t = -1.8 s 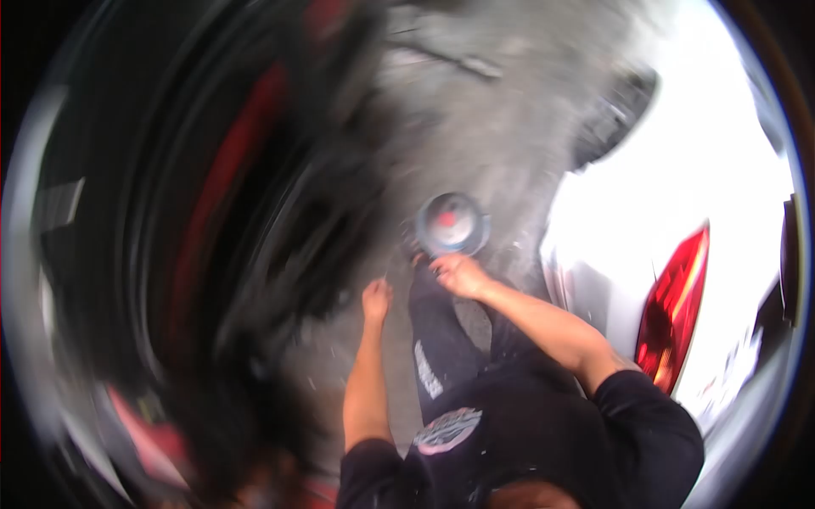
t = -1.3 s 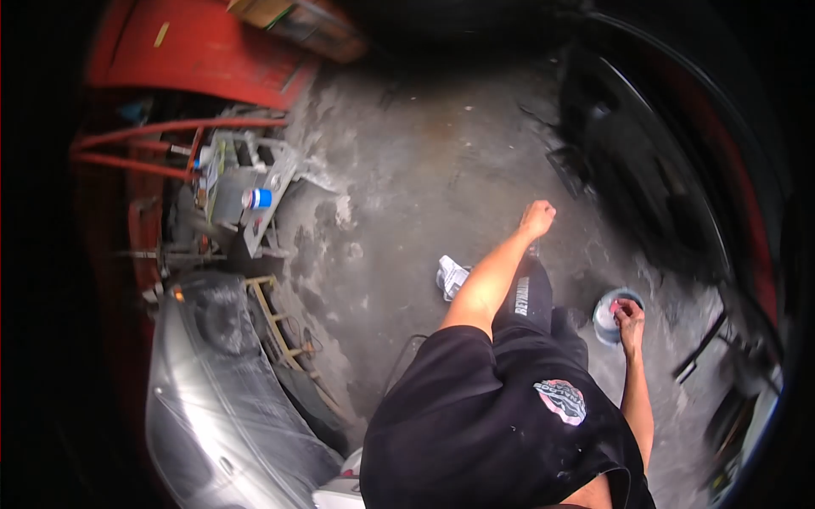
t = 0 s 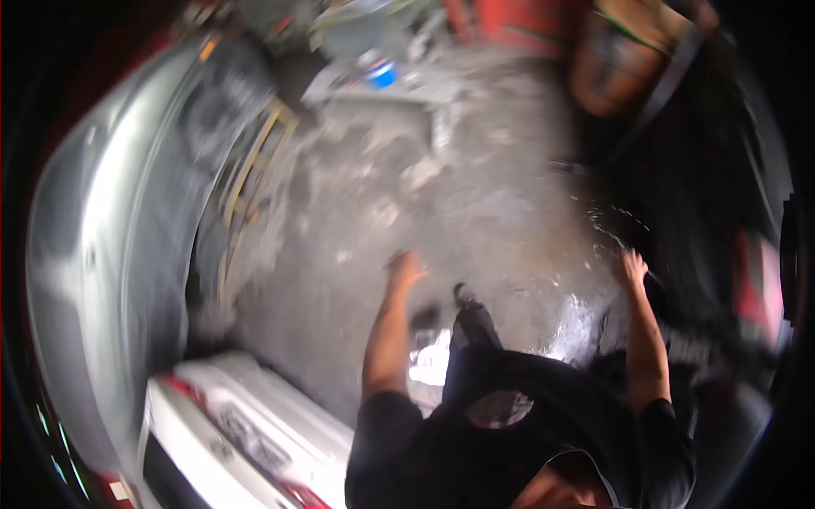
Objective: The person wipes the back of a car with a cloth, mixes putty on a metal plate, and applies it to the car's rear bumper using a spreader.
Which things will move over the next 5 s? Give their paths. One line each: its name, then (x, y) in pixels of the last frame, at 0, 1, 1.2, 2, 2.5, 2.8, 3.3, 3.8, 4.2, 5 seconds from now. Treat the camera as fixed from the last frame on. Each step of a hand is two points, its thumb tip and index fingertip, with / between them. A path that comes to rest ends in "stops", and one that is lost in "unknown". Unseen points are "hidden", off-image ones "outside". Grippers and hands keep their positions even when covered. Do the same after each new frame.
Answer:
white cloth: hidden outside outside outside (219, 453) (218, 461) (256, 453) (204, 407) (224, 446) (254, 456)
left hand: (429, 257)/(414, 237) (343, 338)/(343, 344) (241, 403)/(235, 409) outside (222, 459)/(215, 448) (231, 463)/(227, 452) (243, 454)/(248, 453) (214, 385)/(205, 388) (224, 461)/(223, 454) (234, 452)/(238, 455)
right hand: (616, 264)/(612, 252) (416, 173)/(411, 169) (375, 207)/(373, 205) (220, 333)/(212, 328) (222, 451)/(220, 454) (216, 457)/(216, 460) (245, 449)/(245, 456) (206, 410)/(212, 411) (212, 408)/(223, 424) (260, 441)/(264, 450)

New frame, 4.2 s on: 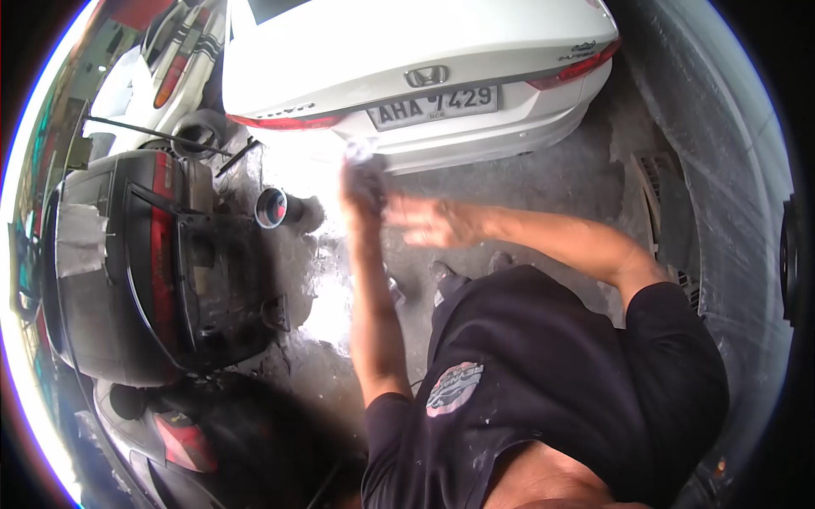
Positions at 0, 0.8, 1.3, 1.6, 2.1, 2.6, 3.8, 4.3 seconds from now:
white cloth: (364, 168) (337, 189) (368, 180) (377, 146) (347, 144) (358, 144) hidden hidden
left hand: (337, 157)/(364, 141) (345, 183)/(345, 174) (355, 185)/(354, 170) (381, 166)/(372, 148) (330, 174)/(342, 141) (396, 202)/(384, 170) (592, 432)/(600, 424) (593, 463)/(597, 459)
right hand: (406, 238)/(387, 211) (364, 195)/(353, 187) (363, 198)/(355, 191) (366, 171)/(364, 172) (372, 166)/(353, 152) (345, 144)/(331, 136) (461, 429)/(456, 423) (541, 500)/(540, 499)

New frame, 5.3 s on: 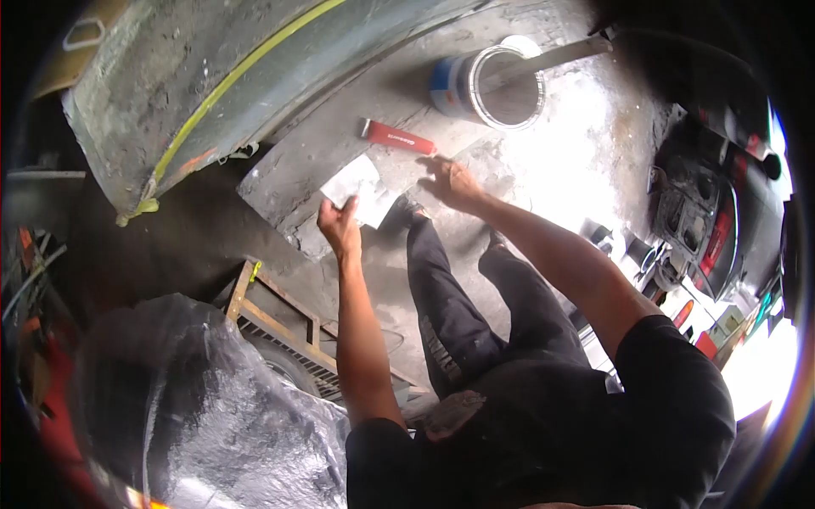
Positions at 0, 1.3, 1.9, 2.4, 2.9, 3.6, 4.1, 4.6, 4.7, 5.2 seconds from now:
dark square metal mixing plate: (357, 188) (541, 258) (479, 296) (468, 301) (489, 257) (494, 137) (514, 137) (500, 138) stops
long flat stirring stick: (548, 61) (548, 61) (589, 110) (569, 89) (552, 63) (702, 115) (705, 160) (746, 208) (749, 216) (732, 166)
left hand: (357, 193)/(346, 193) (547, 265)/(524, 232) (475, 301)/(468, 293) (471, 308)/(458, 291) (487, 259)/(470, 243) (487, 137)/(467, 122) (497, 133)/(480, 113) (486, 138)/(483, 110) (486, 137)/(483, 107) (481, 151)/(470, 126)
right hand: (421, 178)/(419, 151) (584, 162)/(568, 154) (606, 112)/(585, 99) (593, 89)/(556, 85) (572, 60)/(555, 58) (741, 125)/(720, 104) (734, 170)/(724, 156) (762, 217)/(765, 210) (765, 224)/(766, 213) unknown

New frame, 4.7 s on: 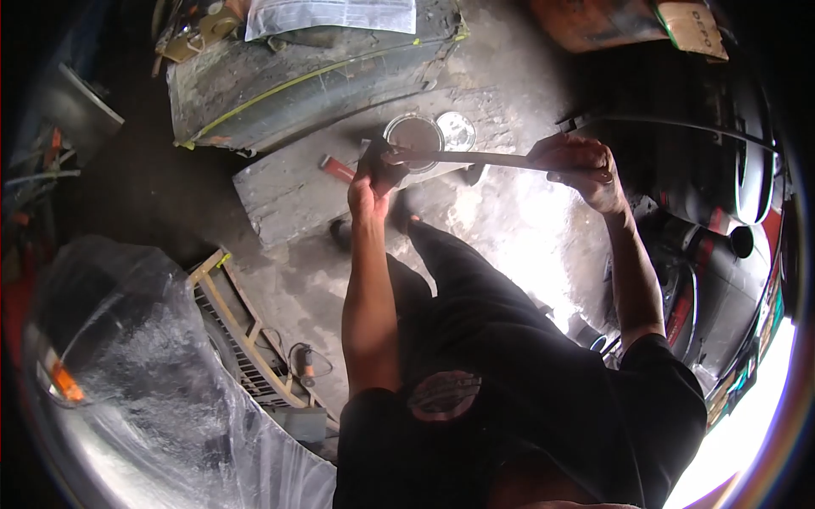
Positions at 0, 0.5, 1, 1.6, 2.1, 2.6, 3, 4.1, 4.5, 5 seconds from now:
dark square metal mixing plate: (381, 167) (380, 170) (340, 229) (303, 258) (287, 261) (302, 264) (316, 265) (303, 279) (306, 273) (301, 267)
thin metal spreader: hidden hidden hidden (309, 241) (304, 238) (296, 234) (286, 228) (276, 241) (280, 232) (275, 227)
long flat stirring stick: (490, 159) (503, 144) (452, 134) stops
red hardener tube: (339, 169) (339, 169) (339, 169) (339, 173) (358, 250) (384, 319) (392, 337) (394, 300) (379, 287) (362, 275)
left hand: (367, 162)/(372, 146) (364, 170)/(363, 156) (326, 231)/(323, 220) (288, 263)/(285, 252) (265, 265)/(263, 246) (270, 270)/(269, 238) (286, 270)/(287, 243) (280, 271)/(282, 251) (283, 265)/(285, 241) (275, 260)/(280, 237)
right hand: (548, 175)/(540, 163) (589, 138)/(570, 129) (453, 179)/(448, 176) (338, 176)/(343, 167) (339, 229)/(336, 231) (354, 292)/(350, 291) (351, 319)/(354, 306) (331, 274)/(344, 270) (316, 273)/(335, 264) (309, 268)/(318, 257)

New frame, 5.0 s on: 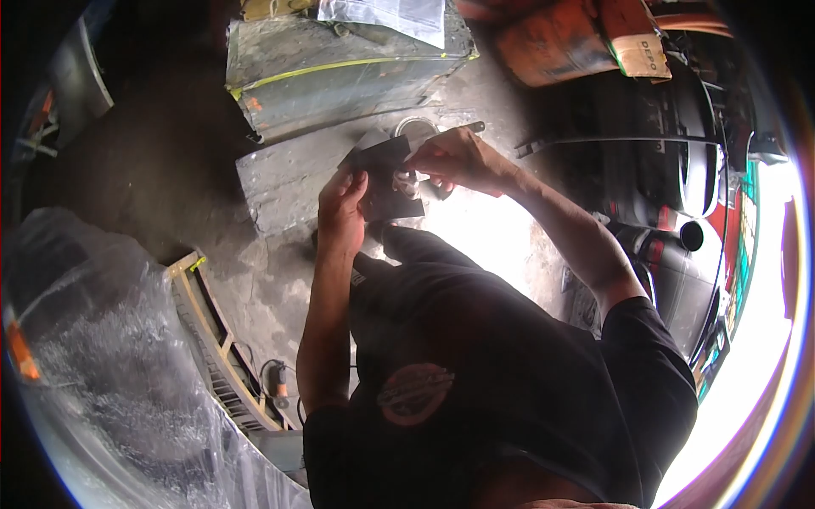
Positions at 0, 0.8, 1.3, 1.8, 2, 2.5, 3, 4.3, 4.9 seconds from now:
dark square metal mixing plate: (386, 179) (285, 244) (317, 240) (389, 216) (455, 244) (553, 335) (599, 348) (595, 401) (594, 385)
thin metal spreader: (371, 140) (319, 202) (302, 224) (404, 210) (479, 225) (569, 354) (600, 360) (592, 413) (602, 408)
red hardener tube: (456, 173) (366, 187) (370, 168) (374, 178) (374, 178) (374, 178) (374, 178) hidden hidden
left hand: (363, 169)/(369, 153) (270, 246)/(268, 236) (303, 238)/(300, 231) (378, 209)/(377, 201) (444, 235)/(446, 231) (563, 326)/(562, 319) (607, 341)/(598, 346) (606, 395)/(598, 398) (601, 384)/(596, 386)
right hand: (416, 162)/(413, 163) (371, 185)/(365, 189) (371, 200)/(374, 197) (409, 224)/(397, 214) (492, 243)/(485, 231) (568, 360)/(570, 351) (590, 369)/(601, 361) (586, 416)/(595, 410) (592, 414)/(604, 410)

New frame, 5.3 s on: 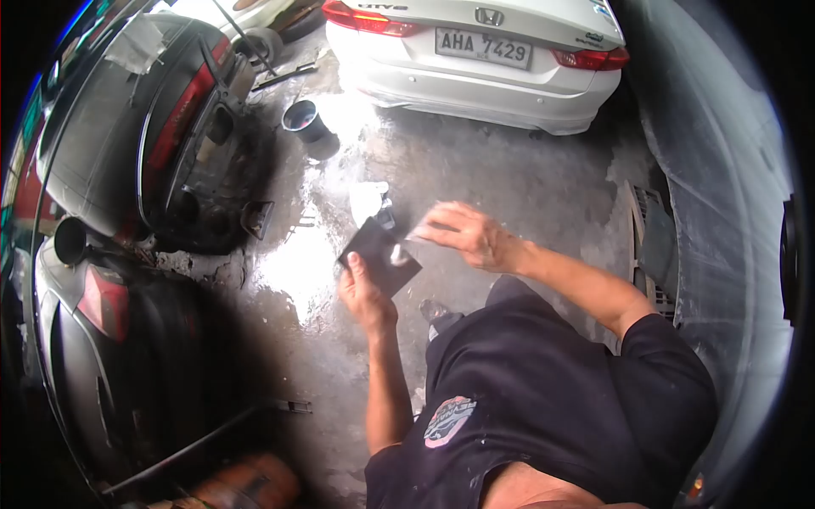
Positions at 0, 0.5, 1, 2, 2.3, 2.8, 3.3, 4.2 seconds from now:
dark square metal mixing plate: (379, 257) (336, 236) (379, 222) (390, 224) (355, 227) (368, 240) (347, 244) (335, 231)
thin metal spreader: (425, 225) (397, 228) (409, 193) (413, 211) (430, 230) (416, 217) (419, 242) (402, 236)
left hand: (359, 251)/(375, 243) (314, 232)/(332, 228) (346, 215)/(365, 212) (362, 217)/(385, 221) (327, 227)/(352, 226) (348, 237)/(357, 230) (327, 239)/(342, 234) (311, 232)/(334, 236)
right hand: (452, 246)/(421, 241) (424, 245)/(393, 243) (433, 210)/(403, 204) (433, 226)/(401, 220) (446, 240)/(419, 238) (443, 226)/(411, 219) (442, 248)/(414, 246) (427, 242)/(398, 242)

